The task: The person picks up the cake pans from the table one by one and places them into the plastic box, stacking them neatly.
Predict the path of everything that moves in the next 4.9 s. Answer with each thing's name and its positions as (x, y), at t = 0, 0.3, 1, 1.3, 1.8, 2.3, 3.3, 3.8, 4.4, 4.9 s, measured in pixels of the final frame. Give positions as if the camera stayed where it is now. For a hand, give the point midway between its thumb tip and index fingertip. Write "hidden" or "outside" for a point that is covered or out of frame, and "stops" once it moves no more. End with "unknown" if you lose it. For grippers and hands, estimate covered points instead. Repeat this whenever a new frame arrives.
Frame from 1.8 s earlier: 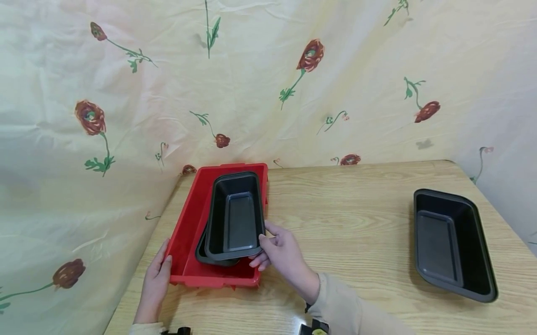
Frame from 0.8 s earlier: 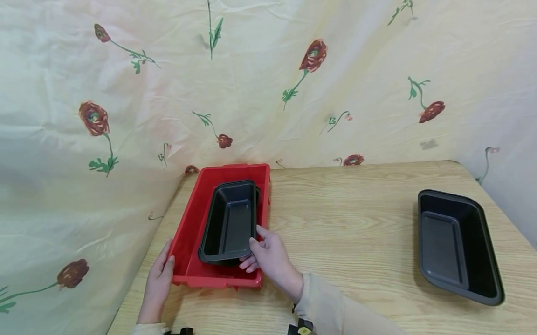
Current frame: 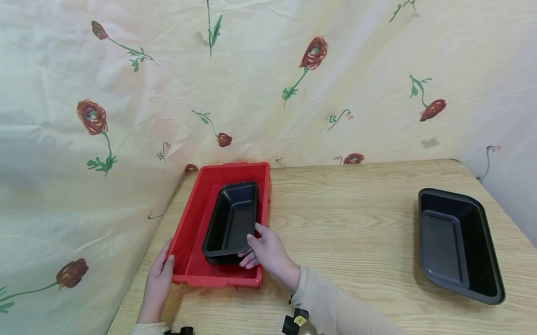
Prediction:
right hand: (256, 228) (255, 230) (259, 236) (260, 240) (269, 242) (280, 245) (305, 249) (325, 248) (357, 248) (376, 252)

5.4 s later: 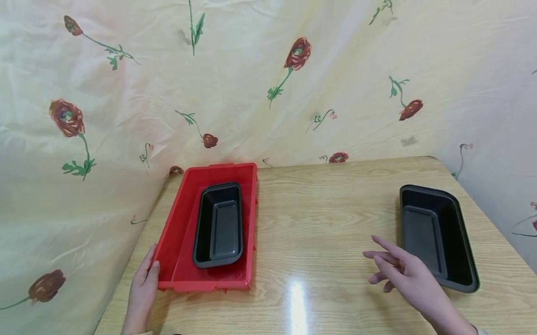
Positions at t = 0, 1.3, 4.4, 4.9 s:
right hand: (381, 245) (443, 247) unknown

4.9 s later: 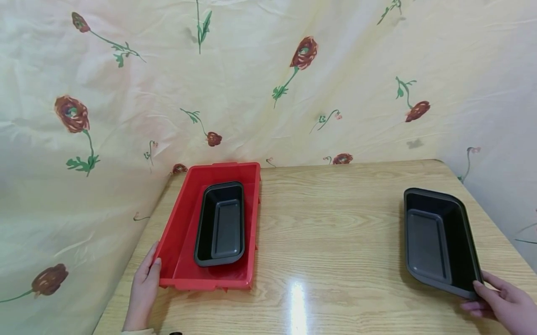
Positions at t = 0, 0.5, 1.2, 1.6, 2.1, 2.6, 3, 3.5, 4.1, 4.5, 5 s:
black rectangular loaf pan: (441, 242) (439, 242) (436, 241) (431, 238) (427, 236) (413, 233) (398, 230) (382, 229) (362, 225) (349, 224) (333, 221)

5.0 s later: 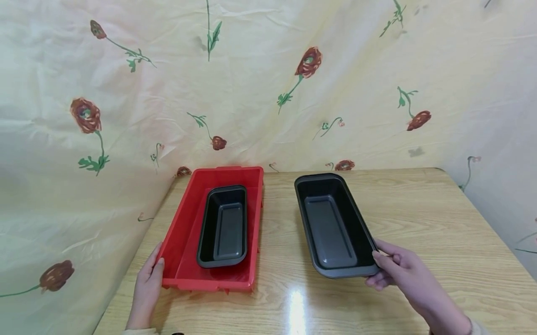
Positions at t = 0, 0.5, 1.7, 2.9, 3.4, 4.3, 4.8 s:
black rectangular loaf pan: (335, 225) (317, 223) (299, 220) (276, 215) (264, 218) (241, 220) (231, 222)
right hand: (380, 246) (361, 240) (341, 237) (313, 231) (300, 230) (271, 231) (259, 233)

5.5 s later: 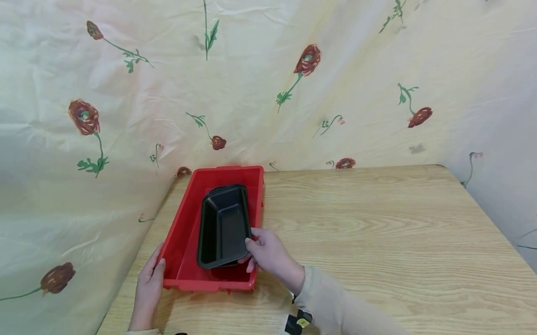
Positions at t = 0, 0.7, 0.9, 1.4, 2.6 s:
right hand: (248, 236) (248, 234) (251, 232) (252, 240) (281, 249)

